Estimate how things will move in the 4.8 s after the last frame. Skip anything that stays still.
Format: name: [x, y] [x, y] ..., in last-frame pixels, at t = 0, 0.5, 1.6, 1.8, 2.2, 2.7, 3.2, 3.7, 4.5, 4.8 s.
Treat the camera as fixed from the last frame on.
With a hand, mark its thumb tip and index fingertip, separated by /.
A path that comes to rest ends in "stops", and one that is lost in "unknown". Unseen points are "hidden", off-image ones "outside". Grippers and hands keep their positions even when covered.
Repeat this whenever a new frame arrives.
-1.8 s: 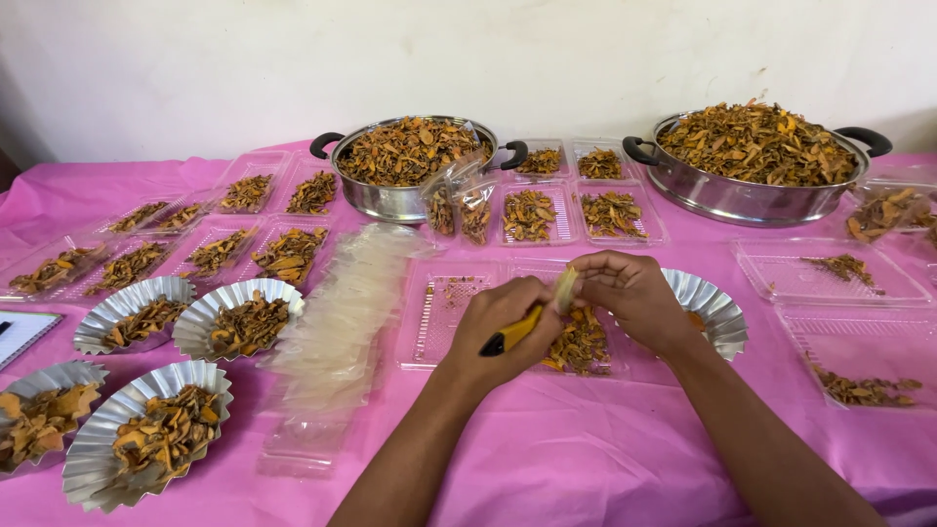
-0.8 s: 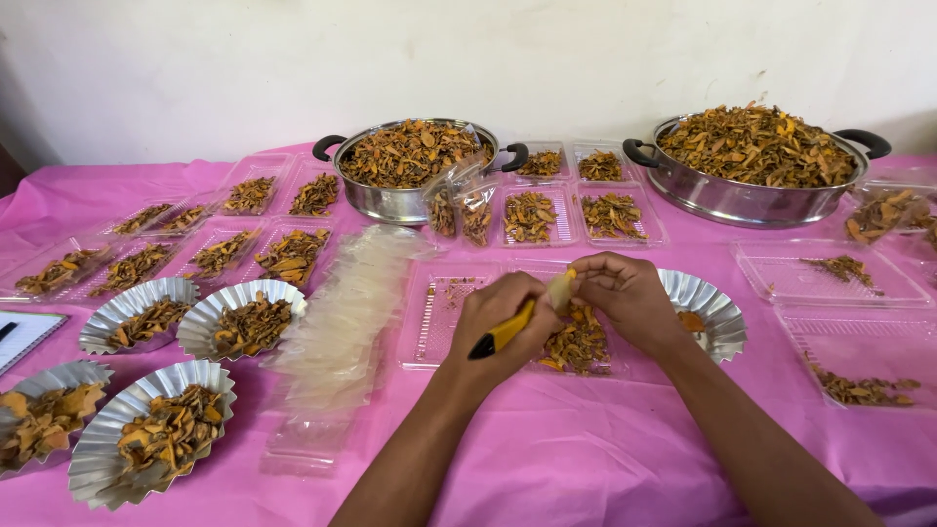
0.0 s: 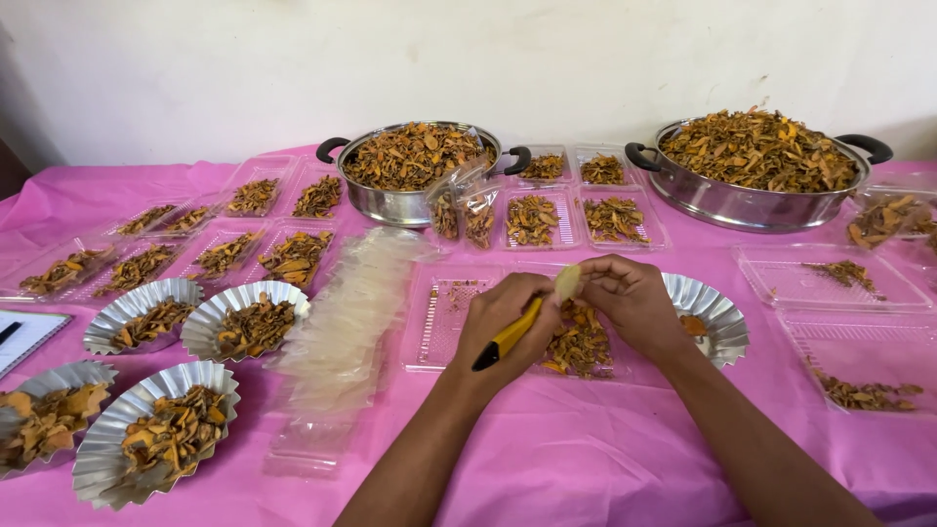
right hand: [577, 291]/[573, 270] [610, 284]/[599, 269] [587, 320]/[578, 310] [587, 313]/[584, 310] [576, 306]/[561, 293] [582, 294]/[574, 273] [584, 290]/[577, 272] stops

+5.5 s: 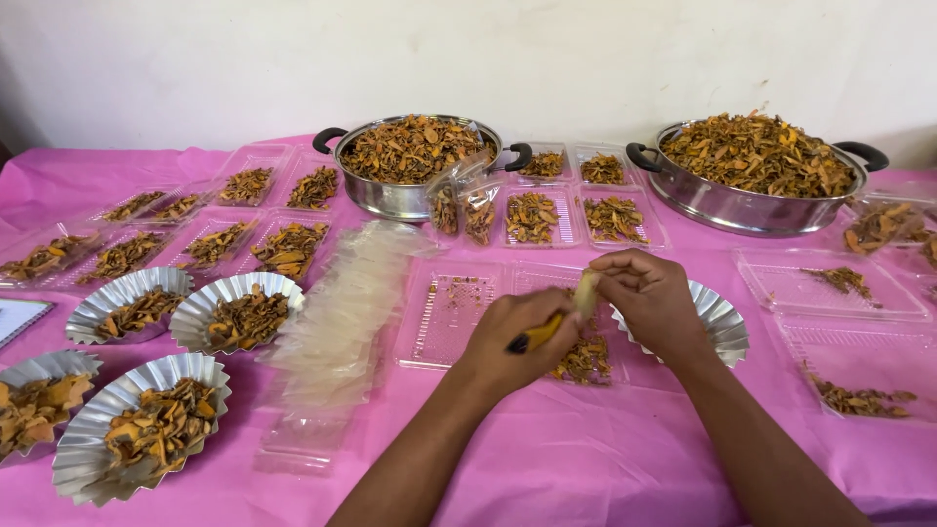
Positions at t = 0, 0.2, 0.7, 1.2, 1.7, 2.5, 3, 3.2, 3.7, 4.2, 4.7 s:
yellow-handled brush with black tip: [550, 326] [522, 315] [518, 317] [532, 331] [535, 328] [529, 330] [531, 328] [531, 327] [529, 326] [525, 322] [536, 317]
long dried orange root slice: [598, 283] [603, 282] [592, 294] [627, 298] [665, 303] [665, 303] [665, 303] [665, 303] [665, 303] hidden hidden
left hand: [575, 314]/[572, 310] [560, 297]/[559, 297] [549, 306]/[544, 310] [568, 329]/[557, 333] [565, 319]/[555, 324] [559, 307]/[558, 313] [560, 308]/[558, 312] [561, 308]/[559, 313] [562, 306]/[560, 310] [552, 300]/[552, 302] [572, 291]/[571, 263]
right hand: [595, 278]/[595, 260] [611, 273]/[610, 254] [607, 288]/[608, 274] [634, 289]/[625, 282] [590, 333]/[580, 327] [574, 337]/[575, 325] [564, 337]/[579, 332] [570, 325]/[568, 311] [578, 312]/[579, 322] [586, 294]/[575, 282] [586, 288]/[574, 277]

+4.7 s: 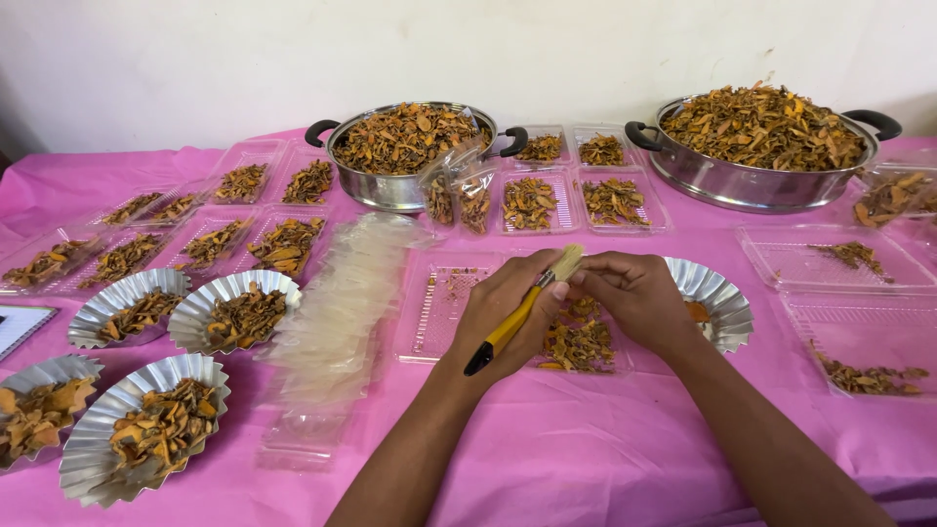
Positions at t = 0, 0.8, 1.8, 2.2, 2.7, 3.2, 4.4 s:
left hand: [560, 281]/[559, 253] [561, 289]/[565, 269] [552, 288]/[559, 276] [562, 294]/[568, 281] [557, 302]/[564, 294] [553, 292]/[559, 277] [552, 290]/[559, 273]
right hand: [579, 277]/[566, 266] [577, 278]/[568, 268] [571, 288]/[560, 283] [575, 282]/[562, 285] [576, 279]/[567, 272] stops

